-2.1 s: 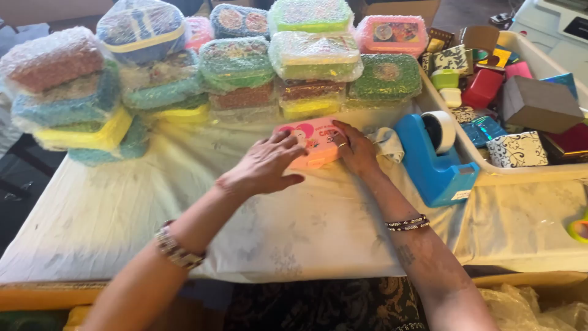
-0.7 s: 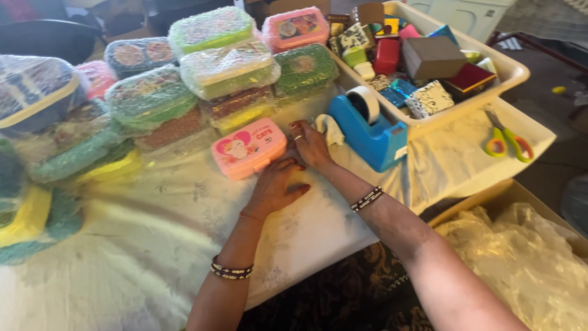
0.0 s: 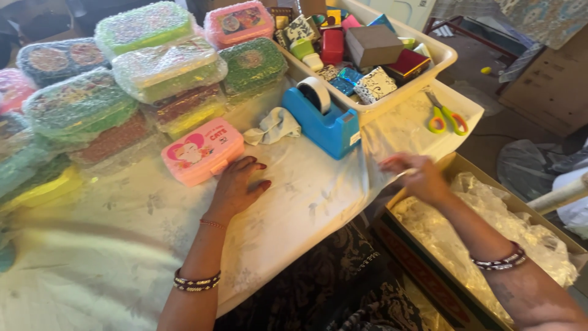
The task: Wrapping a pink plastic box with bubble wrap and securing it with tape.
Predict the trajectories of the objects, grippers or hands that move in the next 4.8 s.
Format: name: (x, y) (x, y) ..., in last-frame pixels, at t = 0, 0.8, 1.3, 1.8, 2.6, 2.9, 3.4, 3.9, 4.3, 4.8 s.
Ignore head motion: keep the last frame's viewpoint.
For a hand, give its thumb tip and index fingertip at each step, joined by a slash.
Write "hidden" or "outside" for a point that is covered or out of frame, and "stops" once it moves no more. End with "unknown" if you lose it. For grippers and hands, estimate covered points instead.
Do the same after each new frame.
clear bubble wrap sheet: hidden (478, 185) (394, 202) (262, 153) (173, 169) (179, 169) (207, 149) (208, 141) (201, 144) (212, 147)
left hand: (268, 184)/(263, 169) (265, 185)/(260, 169) (338, 211)/(325, 158) (225, 149)/(219, 128) (136, 166)/(152, 146) (152, 164)/(172, 145) (148, 163)/(154, 147) (213, 165)/(174, 138) (158, 171)/(125, 153) (193, 156)/(184, 153)
right hand: (391, 167)/(382, 166) (497, 182)/(489, 183) (428, 171)/(404, 170) (288, 130)/(276, 122) (251, 128)/(248, 123) (213, 136)/(208, 112) (227, 130)/(225, 125) (223, 129)/(224, 127) (250, 101)/(251, 109) (225, 133)/(217, 110)

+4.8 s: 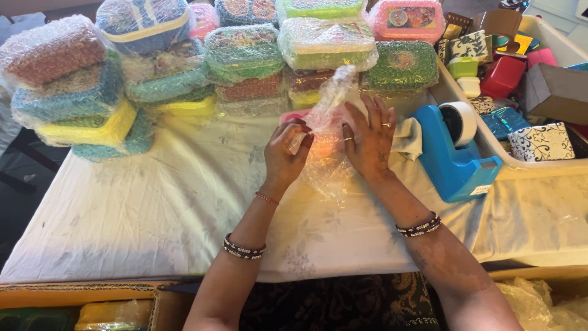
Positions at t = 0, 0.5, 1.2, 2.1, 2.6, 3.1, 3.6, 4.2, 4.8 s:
clear bubble wrap sheet: (329, 133) (323, 134) (319, 136) (331, 137) (330, 136) (351, 140) (356, 142) (371, 134) (366, 137)
narrow clear plastic strip: hidden hidden hidden hidden (267, 101) (325, 123) (293, 104) (159, 111) hidden
left hand: (309, 134)/(304, 128) (305, 130)/(287, 105) (313, 142)/(308, 126) (318, 144)/(315, 142) (260, 117)/(265, 121) (308, 133)/(314, 136) (283, 119)/(286, 125) (184, 125)/(181, 121) (201, 118)/(180, 114)
right hand: (347, 126)/(352, 102) (349, 128)/(349, 105) (346, 129)/(342, 122) (377, 115)/(377, 112) (382, 111)/(400, 92) (329, 152)/(318, 136) (351, 133)/(349, 126) (375, 118)/(376, 114) (368, 122)/(367, 116)

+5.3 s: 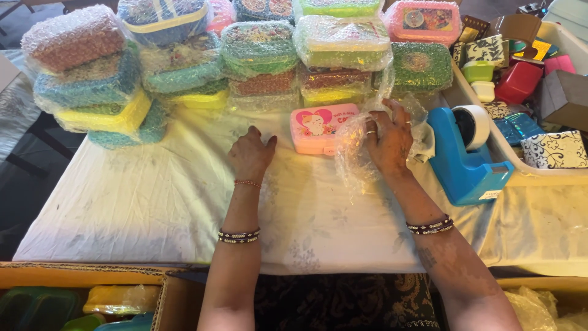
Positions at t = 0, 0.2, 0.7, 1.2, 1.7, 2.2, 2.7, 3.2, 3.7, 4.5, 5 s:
clear bubble wrap sheet: (372, 138) (372, 137) (371, 138) (355, 132) (337, 131) (336, 137) (345, 146) (333, 135) (338, 137) (345, 124) (344, 124)
left hand: (274, 139)/(257, 138) (262, 123)/(250, 120) (243, 104)/(227, 92) (325, 143)/(325, 133) (290, 119)/(289, 122) (287, 124)/(277, 112) (337, 168)/(331, 165) (302, 134)/(290, 102) (288, 130)/(277, 106) (337, 148)/(330, 147) (331, 141)/(329, 130)
right hand: (372, 125)/(372, 115) (371, 125)/(371, 115) (370, 124)/(370, 114) (343, 138)/(346, 117) (356, 142)/(357, 123) (357, 140)/(362, 123) (373, 130)/(373, 120) (350, 137)/(351, 128) (318, 182)/(318, 174) (360, 142)/(349, 126) (381, 124)/(374, 119)

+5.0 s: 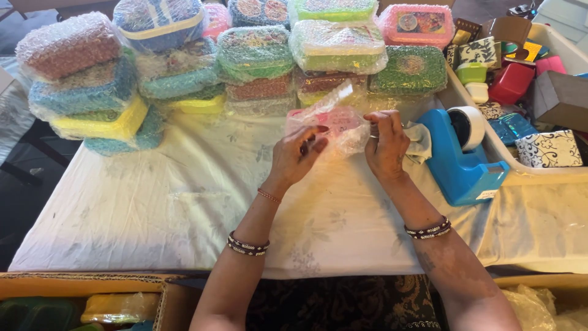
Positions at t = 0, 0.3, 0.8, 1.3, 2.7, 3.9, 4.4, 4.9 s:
clear bubble wrap sheet: (338, 124) (334, 125) (339, 124) (335, 129) (333, 127) (326, 128) (331, 125) (334, 124)
left hand: (326, 141)/(324, 130) (325, 140)/(317, 134) (326, 142)/(318, 148) (314, 131)/(311, 134) (297, 125)/(297, 125) (284, 115)/(277, 128) (299, 128)/(291, 138) (311, 136)/(306, 133)
right hand: (376, 123)/(368, 118) (339, 143)/(341, 124) (361, 134)/(355, 124) (379, 114)/(382, 114) (328, 156)/(329, 152) (342, 136)/(346, 134) (341, 137)/(348, 121) (351, 129)/(357, 118)

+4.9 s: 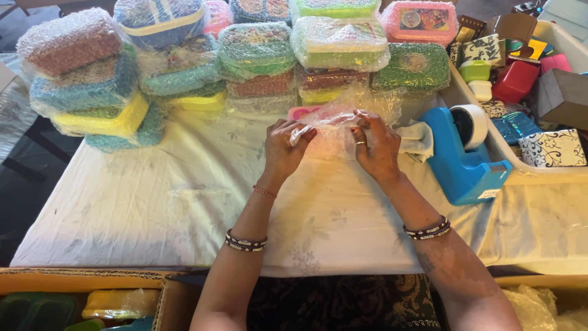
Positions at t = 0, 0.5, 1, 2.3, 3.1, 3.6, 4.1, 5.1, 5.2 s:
clear bubble wrap sheet: (338, 122) (332, 127) (338, 123) (329, 131) (323, 134) (324, 133) (324, 138) (318, 117) (316, 116)
left hand: (315, 134)/(309, 131) (297, 128)/(302, 123) (307, 127)/(306, 125) (290, 118)/(292, 121) (277, 119)/(278, 116) (266, 111)/(260, 105) (287, 127)/(288, 124) (301, 132)/(292, 113) (302, 133)/(293, 114)
right hand: (354, 127)/(361, 116) (371, 119)/(371, 114) (338, 141)/(347, 121) (325, 151)/(334, 152) (313, 178)/(314, 164) (330, 150)/(327, 144) (380, 121)/(379, 111) (358, 127)/(360, 121) (366, 118)/(365, 116)

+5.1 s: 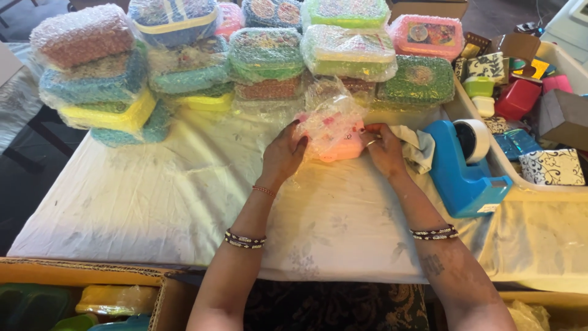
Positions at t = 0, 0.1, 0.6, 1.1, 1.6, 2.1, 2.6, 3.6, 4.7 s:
pink plastic box with cat print: (331, 136) (332, 137) (337, 135) (354, 134) (374, 128) (369, 133) stops
clear bubble wrap sheet: (322, 124) (321, 123) (327, 123) (336, 126) (342, 131) (323, 108) (342, 119) (328, 132) (353, 140)
left hand: (305, 138)/(297, 119) (306, 139)/(298, 119) (310, 138)/(301, 119) (315, 136)/(305, 124) (328, 171)/(326, 154) (320, 139)/(313, 126) (332, 156)/(331, 138) (270, 121)/(267, 118) (340, 169)/(336, 139)
right hand: (361, 135)/(363, 130) (369, 127)/(368, 125) (366, 124)/(368, 122) (387, 122)/(392, 116) (412, 116)/(416, 112) (360, 133)/(362, 127) (354, 142)/(356, 136) (372, 124)/(376, 117) (402, 125)/(408, 123)

